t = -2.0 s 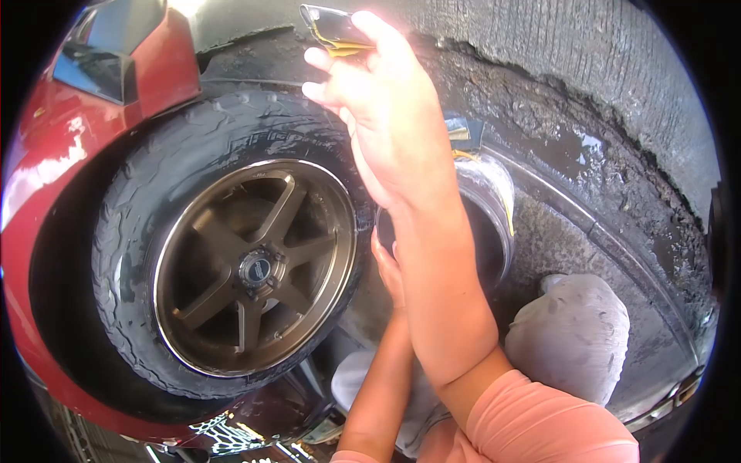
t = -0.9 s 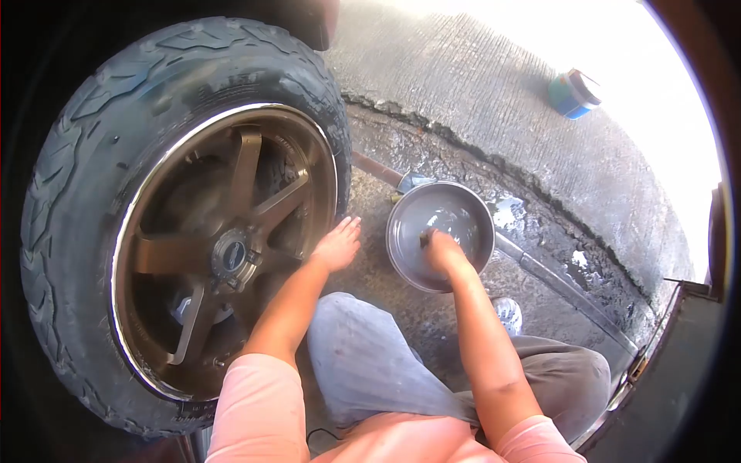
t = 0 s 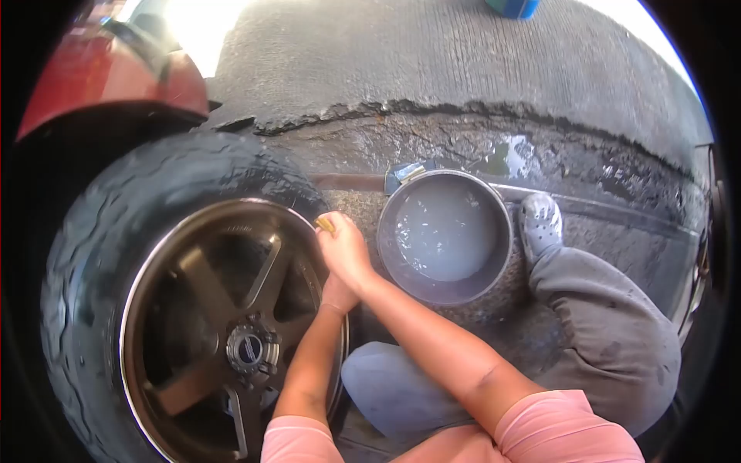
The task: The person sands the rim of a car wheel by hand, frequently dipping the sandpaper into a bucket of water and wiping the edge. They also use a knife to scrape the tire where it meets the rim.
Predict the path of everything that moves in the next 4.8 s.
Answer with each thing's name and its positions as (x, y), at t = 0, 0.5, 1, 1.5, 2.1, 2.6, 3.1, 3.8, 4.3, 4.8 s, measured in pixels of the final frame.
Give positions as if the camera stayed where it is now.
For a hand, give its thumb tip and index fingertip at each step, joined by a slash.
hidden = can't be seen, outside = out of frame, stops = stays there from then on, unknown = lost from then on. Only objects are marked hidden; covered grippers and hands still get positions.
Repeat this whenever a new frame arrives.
black sandpaper with yellow backing: (325, 225) (293, 222) (296, 220) (302, 220) (313, 207) (324, 214) (295, 210) (298, 221) stops
left hand: (366, 278)/(364, 255) (366, 279)/(360, 272) (366, 273)/(361, 249) (367, 275)/(363, 256) (367, 277)/(360, 265) (367, 276)/(359, 267) (366, 271)/(362, 248) (368, 279)/(365, 262) (366, 278)/(363, 259) (367, 279)/(362, 268)
right hand: (320, 228)/(324, 220) (294, 230)/(293, 207) (293, 231)/(301, 212) (297, 222)/(298, 211) (314, 209)/(319, 195) (322, 213)/(328, 198) (299, 218)/(299, 208) (295, 224)/(294, 212) stops

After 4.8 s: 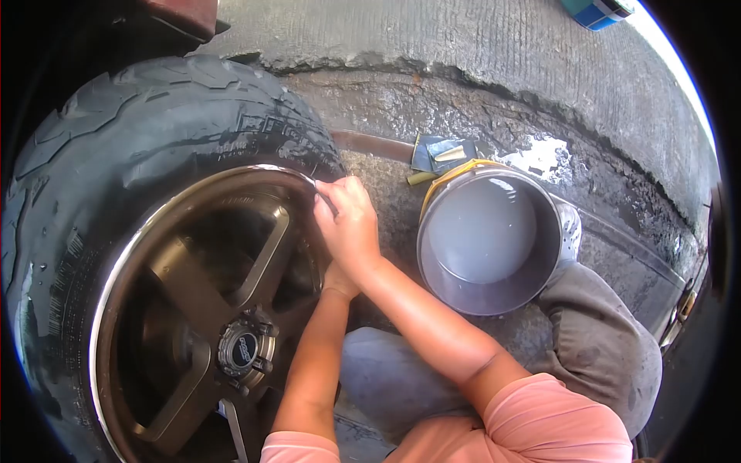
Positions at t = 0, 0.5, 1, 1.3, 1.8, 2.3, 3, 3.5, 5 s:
black sandpaper with yellow backing: (325, 200) (325, 199) (327, 197) (322, 197) (326, 198) (328, 201) hidden hidden (444, 240)
right hand: (315, 198)/(316, 183) (320, 201)/(322, 187) (323, 203)/(325, 188) (316, 201)/(319, 183) (321, 206)/(326, 187) (324, 209)/(328, 189) (313, 236)/(311, 174) (330, 242)/(325, 188) (452, 254)/(444, 232)

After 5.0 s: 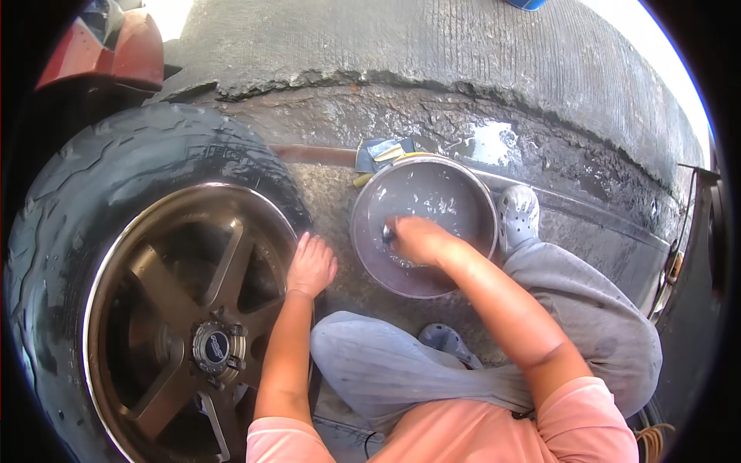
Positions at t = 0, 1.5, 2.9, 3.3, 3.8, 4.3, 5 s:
black sandpaper with yellow backing: (388, 233) (291, 194) (260, 206) (255, 204) (264, 207) (267, 210) (250, 199)
left hand: (335, 259)/(328, 252) (265, 205)/(270, 194) (337, 266)/(329, 246) (335, 264)/(328, 244) stops
right hand: (396, 245)/(388, 225) (289, 196)/(287, 191) (254, 206)/(255, 197) (252, 206)/(254, 195) (263, 209)/(262, 199) (262, 207)/(261, 197) (249, 205)/(247, 190)

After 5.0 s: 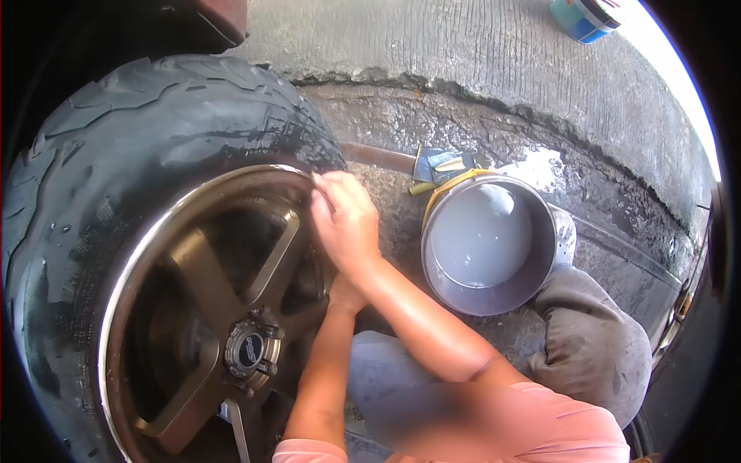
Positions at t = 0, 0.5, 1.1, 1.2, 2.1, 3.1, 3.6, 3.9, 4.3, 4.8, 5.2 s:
black sandpaper with yellow backing: (321, 192) (333, 203) (338, 212) (330, 199) (341, 218) (333, 242) (333, 264) (332, 272) (331, 273) (332, 249) (453, 238)
right hand: (318, 198)/(318, 181) (332, 212)/(332, 193) (339, 219)/(337, 200) (332, 211)/(330, 192) (340, 232)/(341, 213) (335, 249)/(336, 191) (341, 261)/(346, 220) (344, 261)/(360, 239) (344, 257)/(355, 242) (341, 250)/(338, 229) (465, 248)/(460, 245)

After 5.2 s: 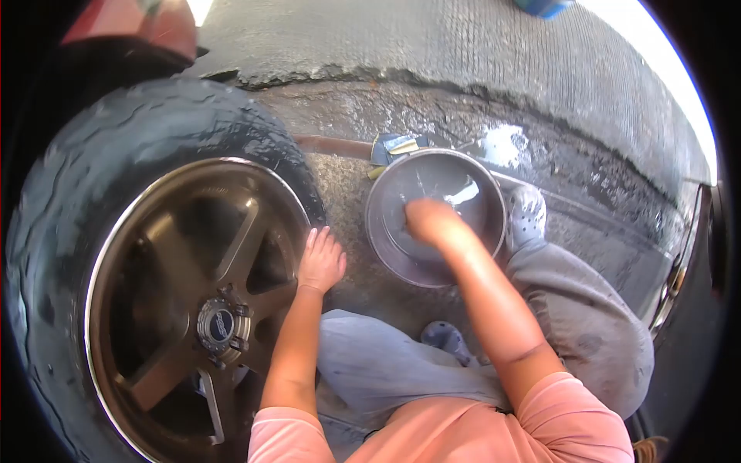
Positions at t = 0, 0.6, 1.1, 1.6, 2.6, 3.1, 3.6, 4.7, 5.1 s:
black sandpaper with yellow backing: (406, 215) (314, 207) (316, 209) (313, 207) (290, 179) (284, 176) (316, 214) (427, 130) (429, 129)
left hand: (343, 255)/(338, 247) (344, 260)/(341, 251) (344, 258)/(342, 238) (343, 258)/(343, 234) (345, 254)/(346, 237) (342, 255)/(345, 243) (343, 260)/(345, 246) (315, 223)/(306, 216) (298, 196)/(291, 190)
right hand: (418, 224)/(415, 222) (318, 211)/(320, 194) (315, 216)/(314, 208) (307, 209)/(309, 203) (285, 181)/(286, 174) (278, 179)/(280, 171) (313, 217)/(313, 215) (431, 135)/(423, 124) (433, 136)/(425, 125)

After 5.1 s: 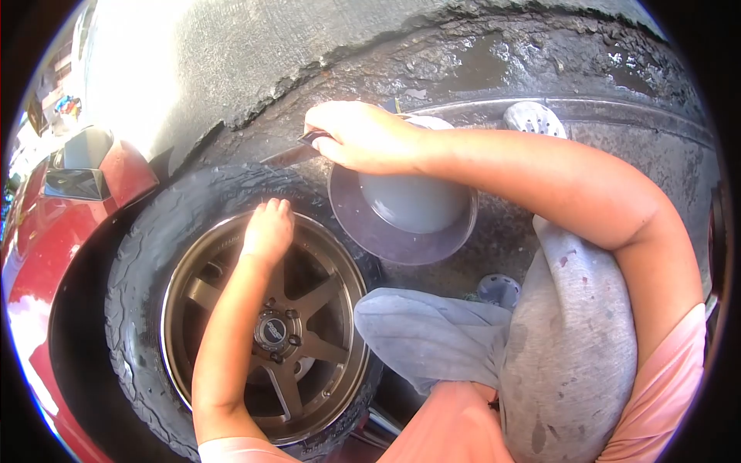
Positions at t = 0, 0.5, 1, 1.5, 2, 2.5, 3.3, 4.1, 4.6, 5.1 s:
flat yellow-green stick: (366, 153) (366, 153) (366, 153) (366, 153) (366, 153) (366, 153) (366, 153) (376, 145) (320, 221) (402, 224)
left hand: (287, 219)/(284, 214) (267, 241)/(262, 205) (307, 243)/(295, 210) (328, 256)/(326, 229) (360, 245)/(350, 229) (401, 224)/(395, 211) (421, 214)/(422, 201) (371, 158)/(359, 159) (334, 241)/(336, 231) (446, 239)/(441, 219)
right hand: (318, 142)/(314, 131) (324, 143)/(316, 131) (318, 146)/(316, 135) (317, 145)/(315, 134) (427, 210)/(420, 202) (447, 215)/(446, 209) (445, 221)/(440, 198) (515, 233)/(498, 227) (499, 254)/(478, 247) (412, 233)/(410, 220)

